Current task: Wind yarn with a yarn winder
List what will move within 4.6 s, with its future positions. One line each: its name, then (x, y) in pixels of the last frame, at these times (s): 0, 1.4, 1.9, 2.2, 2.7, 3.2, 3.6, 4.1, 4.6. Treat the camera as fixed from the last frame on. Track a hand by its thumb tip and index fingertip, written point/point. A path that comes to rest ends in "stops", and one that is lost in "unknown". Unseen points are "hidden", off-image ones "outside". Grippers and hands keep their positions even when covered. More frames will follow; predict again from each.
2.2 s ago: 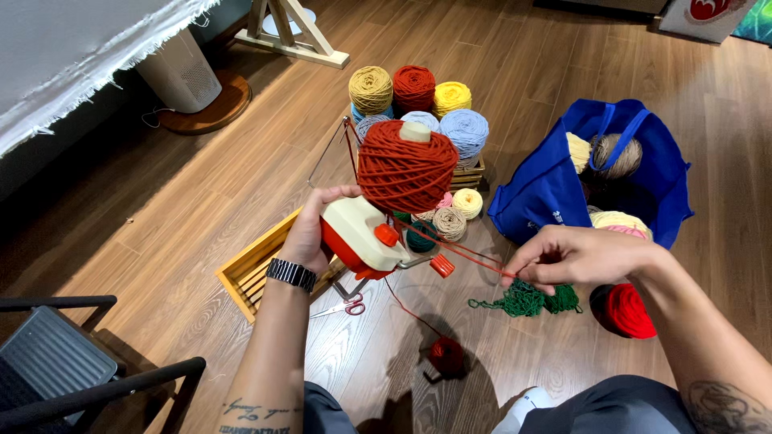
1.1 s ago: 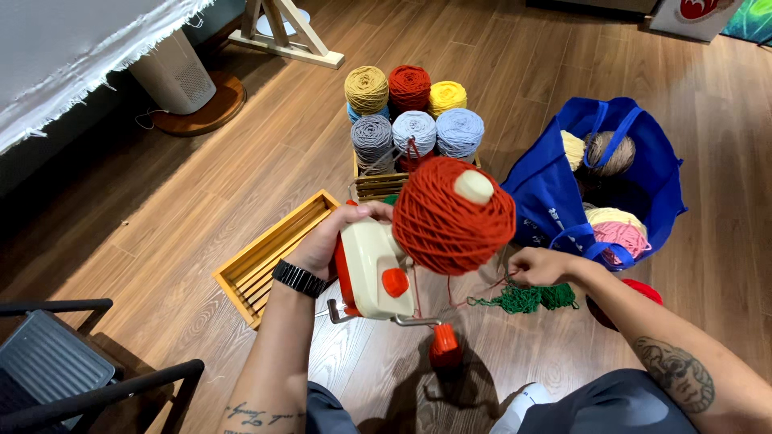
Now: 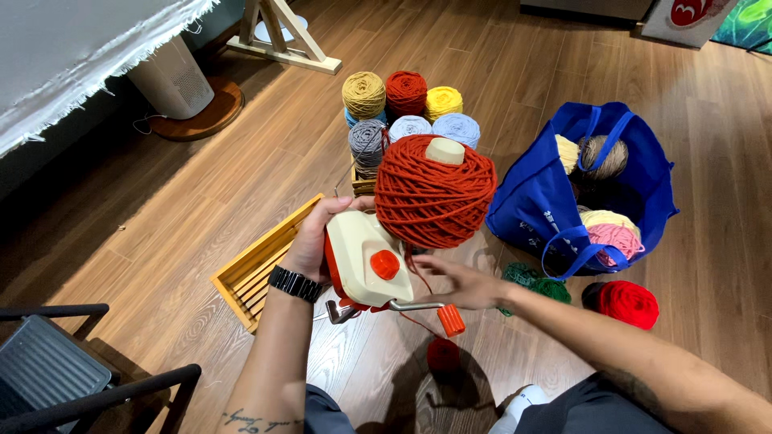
cream and red yarn winder: (365, 259) (363, 237) (368, 241) (402, 281) (396, 276) (396, 257) (391, 248) (409, 279) (392, 276)
large rust-red yarn cake: (434, 193) (404, 157) (411, 174) (460, 247) (460, 232) (443, 203) (422, 195) (452, 237) (458, 232)
left hand: (351, 195)/(386, 196) (333, 189)/(362, 186) (351, 193)/(371, 192) (411, 235)/(417, 240) (397, 227)/(407, 233) (389, 204)/(398, 218) (384, 197)/(392, 214) (411, 234)/(413, 237) (394, 221)/(407, 232)
right hand: (418, 304)/(406, 261) (436, 266)/(426, 237) (450, 246)/(448, 248) (451, 217)/(443, 209) (509, 254)/(510, 256) (396, 260)/(407, 254) (437, 256)/(435, 268) (454, 194)/(444, 187) (499, 256)/(498, 266)

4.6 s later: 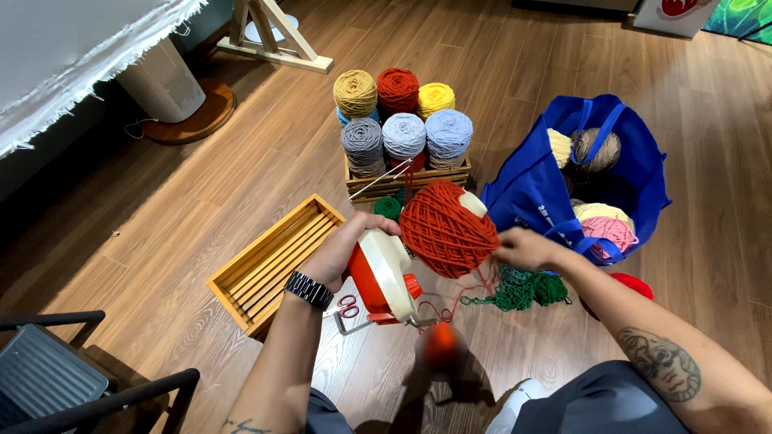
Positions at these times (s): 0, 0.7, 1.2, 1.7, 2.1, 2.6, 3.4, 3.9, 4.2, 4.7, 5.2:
cream and red yarn winder: (382, 275) (386, 269) (388, 265) (388, 270) (386, 266) (379, 283) (376, 305) stops
large rust-red yarn cake: (448, 229) (427, 216) (422, 210) (416, 211) (414, 210) (424, 233) (444, 276) stops
left hand: (383, 220)/(397, 231) (382, 223)/(392, 223) (382, 221)/(392, 221) (385, 229)/(388, 225) (378, 221)/(383, 194) (384, 238)/(402, 215) (392, 262)/(418, 246) (397, 261)/(422, 247) (398, 264)/(424, 250) (397, 261)/(427, 247) (393, 266)/(422, 248)
right hand: (491, 252)/(491, 262) (488, 278)/(490, 274) (406, 267)/(402, 284) (437, 251)/(426, 253) (448, 267)/(443, 267) (464, 279)/(456, 276) (466, 218)/(457, 217) (456, 220)/(439, 204) (453, 215)/(438, 202) (456, 221)/(445, 222) (529, 248)/(536, 248)

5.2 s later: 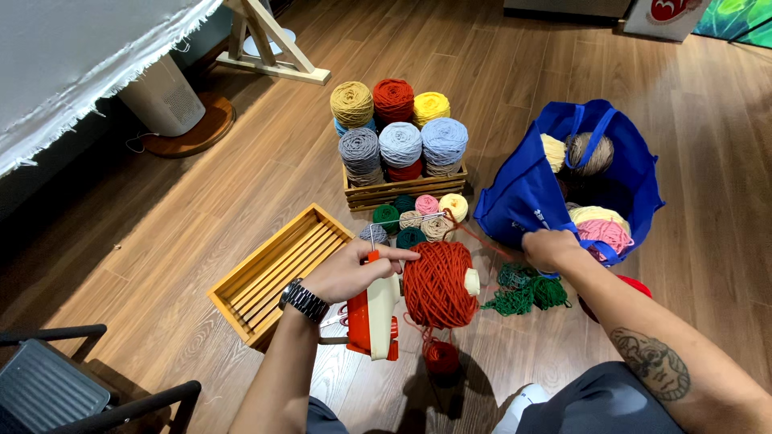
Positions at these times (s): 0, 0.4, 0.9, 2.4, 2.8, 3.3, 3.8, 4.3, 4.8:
large rust-red yarn cake: (440, 285) (445, 290) (436, 284) (446, 287) (450, 296) (447, 290) (442, 274) (452, 278) (457, 280)
right hand: (525, 252)/(532, 252) (456, 223)/(441, 206) (458, 220)/(452, 216) (472, 243)/(458, 239) (452, 243)/(441, 249) (466, 217)/(459, 212) (442, 231)/(430, 224) (457, 214)/(447, 211) (546, 270)/(552, 271)

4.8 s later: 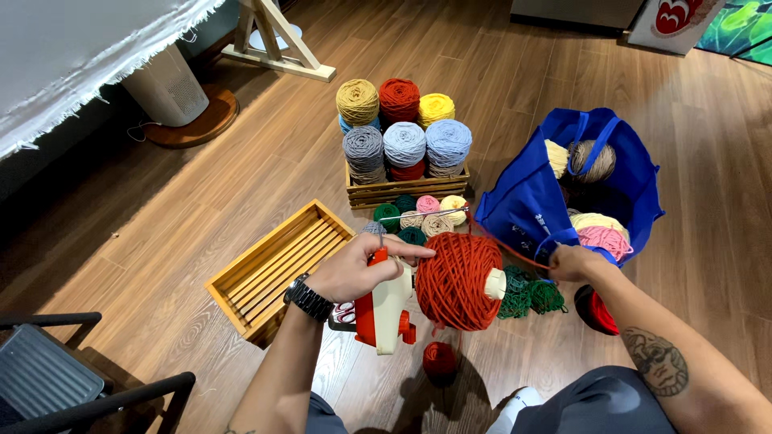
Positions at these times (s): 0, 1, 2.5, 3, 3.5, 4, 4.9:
cream and red yarn winder: (382, 307) (382, 311) (368, 314) stops
large rust-red yarn cake: (460, 281) (461, 289) (449, 304) (450, 305) (451, 308) (448, 300) (447, 299)
left hand: (398, 267)/(434, 248) (403, 274)/(438, 255) (385, 275)/(422, 264) (384, 271)/(419, 261) (383, 275)/(415, 265) (383, 267)/(418, 256) (381, 272)/(416, 257)
right hand: (544, 276)/(550, 276) (481, 211)/(475, 209) (456, 235)/(440, 230) (528, 261)/(529, 259) (460, 229)/(447, 227) (474, 242)/(458, 214) (444, 229)/(430, 232)

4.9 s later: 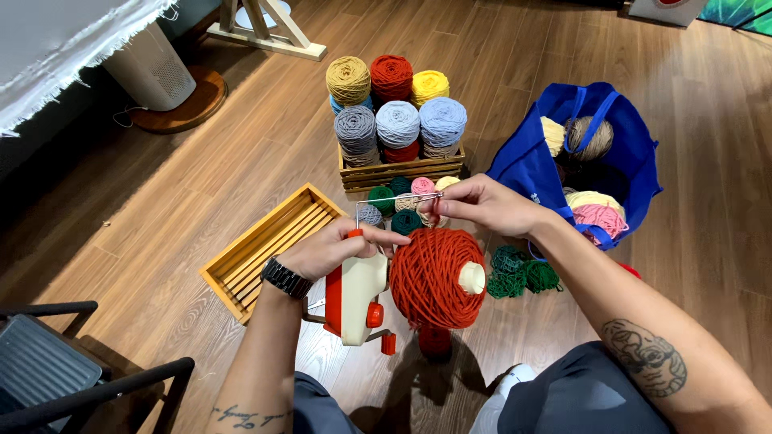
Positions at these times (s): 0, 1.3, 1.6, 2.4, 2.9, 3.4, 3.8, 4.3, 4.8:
cream and red yarn winder: (355, 295) (347, 289) (346, 285) (346, 289) (350, 292) (360, 299) (361, 300) (390, 280) (404, 299)
large rust-red yarn cake: (438, 277) (432, 267) (431, 262) (432, 267) (434, 271) (446, 284) (449, 283) (467, 225) (497, 255)
left hand: (371, 252)/(407, 236) (361, 247)/(398, 228) (354, 247)/(390, 227) (357, 246)/(393, 228) (362, 253)/(399, 235) (378, 257)/(416, 243) (377, 254)/(414, 240) (389, 227)/(419, 204) (411, 237)/(447, 217)
right hand: (435, 207)/(421, 211) (479, 213)/(479, 220) (549, 242)/(554, 240) (508, 242)/(512, 247) (426, 208)/(412, 207) (438, 214)/(421, 213) (450, 218)/(445, 224) (457, 247)/(439, 218) (450, 235)/(436, 225)

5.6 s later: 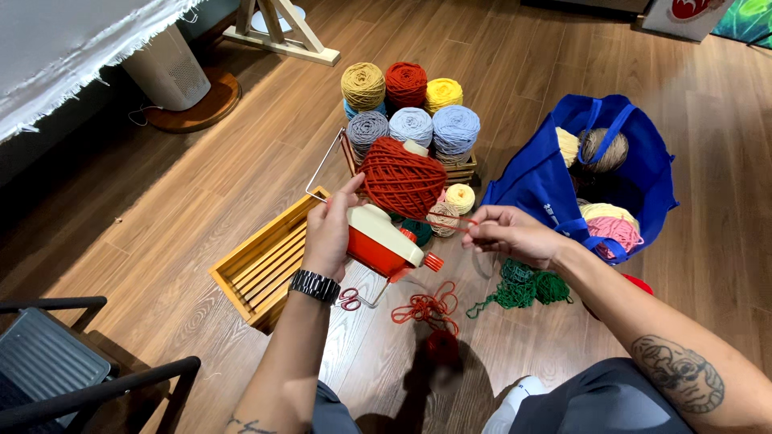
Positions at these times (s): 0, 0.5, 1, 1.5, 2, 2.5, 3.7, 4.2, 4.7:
cream and red yarn winder: (381, 241) (382, 241) (375, 240) (374, 241) (387, 235) (396, 233) (401, 239) (388, 241) (392, 246)
large rust-red yarn cake: (403, 178) (400, 183) (414, 185) (414, 184) (411, 178) (413, 175) (424, 180) (418, 182) (423, 189)
left hand: (361, 199)/(366, 177) (363, 199)/(368, 186) (352, 194)/(368, 186) (353, 200)/(370, 193) (351, 205)/(369, 200) (357, 203)/(377, 202) (366, 207)/(387, 205) (355, 197)/(371, 186) (362, 198)/(376, 186)
right hand: (469, 233)/(467, 230) (495, 198)/(496, 185) (480, 204)/(472, 202) (489, 195)/(483, 198) (454, 215)/(473, 208) (448, 207)/(454, 204) (455, 213)/(459, 195) (474, 198)/(469, 183) (458, 211)/(461, 208)

